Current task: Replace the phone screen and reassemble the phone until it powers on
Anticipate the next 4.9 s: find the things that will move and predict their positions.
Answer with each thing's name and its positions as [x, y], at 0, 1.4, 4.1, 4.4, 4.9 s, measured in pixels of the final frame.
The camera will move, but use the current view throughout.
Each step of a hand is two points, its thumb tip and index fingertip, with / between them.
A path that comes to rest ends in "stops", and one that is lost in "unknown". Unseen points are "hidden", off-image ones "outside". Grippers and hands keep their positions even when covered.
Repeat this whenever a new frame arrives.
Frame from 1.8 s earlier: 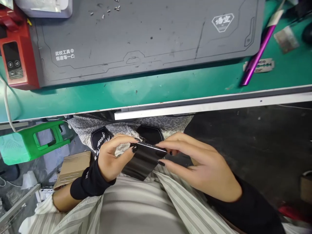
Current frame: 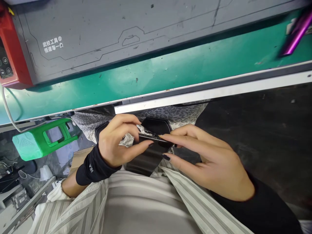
black smartphone without back cover: [149, 153] [148, 149] [199, 143] hidden hidden
left hand: [152, 143]/[140, 142] [144, 154]/[142, 129] [96, 136]/[123, 112] unknown
right hand: [166, 149]/[158, 138] [155, 128]/[155, 126] [274, 163]/outside unknown

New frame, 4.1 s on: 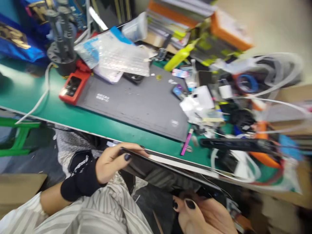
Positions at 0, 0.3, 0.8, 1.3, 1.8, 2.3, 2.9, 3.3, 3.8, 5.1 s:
black smartphone without back cover: [163, 177] [177, 155] [182, 137] [180, 136] [192, 142] [192, 143] [198, 151] [202, 154] [171, 129] [162, 93]
left hand: [129, 156]/[143, 151] [135, 132]/[144, 119] [147, 111]/[149, 97] [138, 114]/[142, 116] [136, 119]/[141, 119] [142, 118]/[144, 121] [145, 120]/[153, 127] [149, 122]/[159, 129] [134, 108]/[142, 110] [154, 130]/[162, 71]
right hand: [184, 200]/[194, 198] [204, 180]/[239, 180] [214, 159]/[234, 154] [225, 158]/[280, 158] unknown

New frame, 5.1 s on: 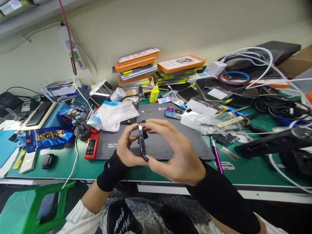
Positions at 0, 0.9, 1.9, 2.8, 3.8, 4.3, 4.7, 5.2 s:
black smartphone without back cover: [142, 141] [145, 142] [148, 142] [144, 143] [156, 139] [152, 139] [152, 141] [151, 142]
left hand: [155, 167]/[139, 125] [156, 164]/[142, 124] [156, 161]/[142, 123] [139, 144]/[144, 132] [149, 133]/[152, 131] [146, 134]/[154, 130] stops
right hand: [149, 153]/[141, 128] [153, 149]/[144, 129] [157, 151]/[145, 128] [151, 132]/[150, 131] [165, 132]/[164, 131] stops

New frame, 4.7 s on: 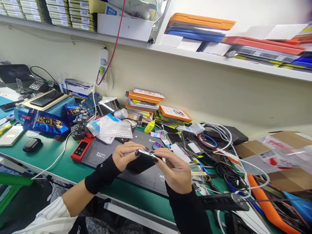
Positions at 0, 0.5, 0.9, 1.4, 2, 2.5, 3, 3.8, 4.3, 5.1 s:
black smartphone without back cover: [142, 161] [141, 161] [141, 164] [149, 167] [166, 165] [144, 149] [130, 137] [134, 137] [132, 136] hidden
left hand: [140, 153]/[147, 153] [140, 153]/[147, 153] [141, 155]/[151, 156] [144, 150]/[147, 147] [125, 136]/[127, 137] [133, 134]/[156, 144] [129, 137]/[138, 136] [132, 135]/[140, 136] [130, 134]/[137, 134] unknown
right hand: [154, 158]/[152, 157] [154, 157]/[153, 157] [159, 160]/[157, 160] [163, 162]/[161, 162] [198, 178]/[192, 175] [147, 167]/[141, 165] [147, 145]/[147, 144] [133, 151]/[138, 156] [139, 152]/[138, 155] unknown

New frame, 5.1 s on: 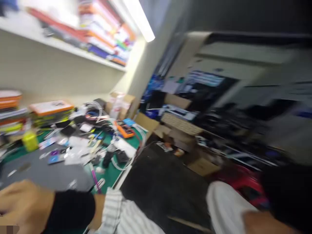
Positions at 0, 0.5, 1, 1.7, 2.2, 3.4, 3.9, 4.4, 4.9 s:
black smartphone without back cover: hidden hidden outside [3, 225] outside outside outside outside outside

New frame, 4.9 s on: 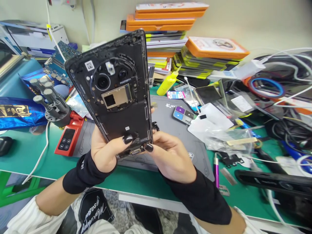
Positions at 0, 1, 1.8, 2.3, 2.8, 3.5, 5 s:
black smartphone without back cover: [117, 99] [122, 108] [167, 130] [185, 124] [192, 123] [196, 123] [197, 124]
left hand: [133, 134]/[118, 101] [132, 127]/[129, 105] [151, 148]/[153, 114] [127, 121]/[127, 109] [133, 122]/[131, 113] [134, 123]/[133, 115] [137, 124]/[136, 116]
right hand: [147, 147]/[147, 146] [148, 137]/[148, 125] [176, 119]/[149, 117] [220, 112]/[161, 108] [222, 108]/[183, 102] [223, 107]/[186, 102] [229, 108]/[188, 101]

